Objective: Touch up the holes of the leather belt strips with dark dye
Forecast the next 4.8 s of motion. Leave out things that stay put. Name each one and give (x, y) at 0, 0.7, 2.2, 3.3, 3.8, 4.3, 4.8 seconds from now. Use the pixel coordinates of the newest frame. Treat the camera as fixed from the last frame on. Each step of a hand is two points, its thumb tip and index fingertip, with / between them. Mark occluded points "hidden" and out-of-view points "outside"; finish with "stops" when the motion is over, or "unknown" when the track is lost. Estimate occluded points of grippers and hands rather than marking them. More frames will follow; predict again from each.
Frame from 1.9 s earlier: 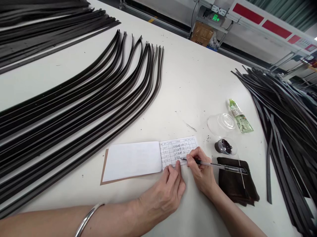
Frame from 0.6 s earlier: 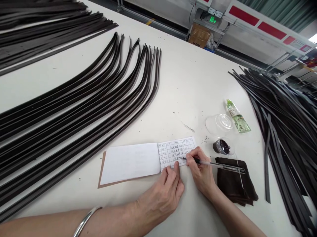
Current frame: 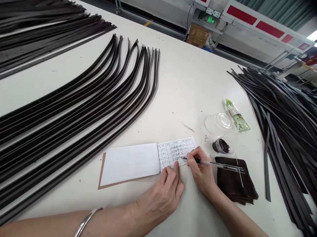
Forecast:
clear pen with black grip: (212, 163) (220, 165) (212, 159) (223, 167) (215, 158) (213, 161) (213, 162)
left hand: (178, 189)/(179, 174) (178, 189)/(180, 174) (188, 185)/(187, 174) (188, 182)/(190, 168) (190, 189)/(191, 174) stops
right hand: (189, 155)/(191, 162) (195, 154)/(196, 163) (192, 153)/(195, 161) (203, 149)/(204, 148) (195, 153)/(196, 159) (191, 154)/(194, 162) (192, 154)/(195, 162)

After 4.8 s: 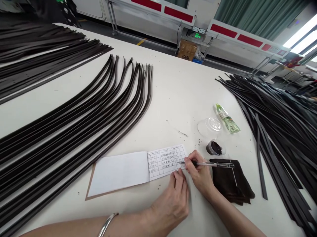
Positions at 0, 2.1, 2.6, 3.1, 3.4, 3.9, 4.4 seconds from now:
clear pen with black grip: (206, 164) hidden hidden (174, 168) (172, 175) (195, 187) (184, 186)

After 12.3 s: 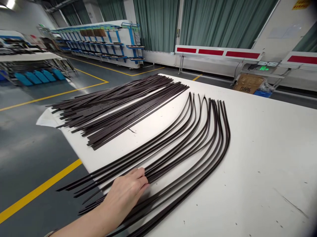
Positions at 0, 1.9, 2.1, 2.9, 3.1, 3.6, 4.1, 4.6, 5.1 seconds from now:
bunch of dark leather belt strips: (146, 163) (131, 133) (128, 144) outside outside outside outside outside outside
left hand: (147, 182)/(146, 192) (114, 162)/(113, 158) unknown

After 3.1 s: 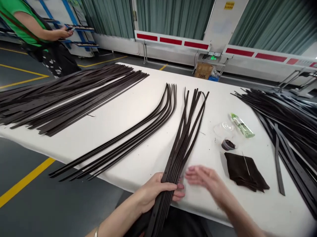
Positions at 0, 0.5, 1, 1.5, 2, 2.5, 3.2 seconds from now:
bunch of dark leather belt strips: (174, 168) (179, 173) (185, 172) (186, 179) (183, 180) (183, 180) (181, 185)
left hand: (180, 187)/(181, 181) (183, 193)/(189, 187) (187, 193)/(190, 191) (186, 192)/(186, 194) (189, 199)/(187, 188) (191, 207)/(188, 195) (191, 210)/(190, 202)
right hand: (195, 162)/(188, 167) (188, 168)/(183, 168) (186, 177)/(184, 175) (195, 180)/(189, 168) (194, 180)/(187, 171) (192, 180)/(185, 172) (198, 178)/(190, 178)

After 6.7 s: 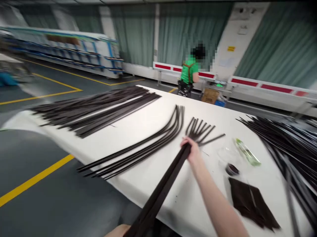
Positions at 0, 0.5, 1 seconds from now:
bunch of dark leather belt strips: (163, 188) (152, 155) (115, 112)
right hand: (185, 138)/(182, 141) (174, 96)/(174, 100) (151, 85)/(152, 86)

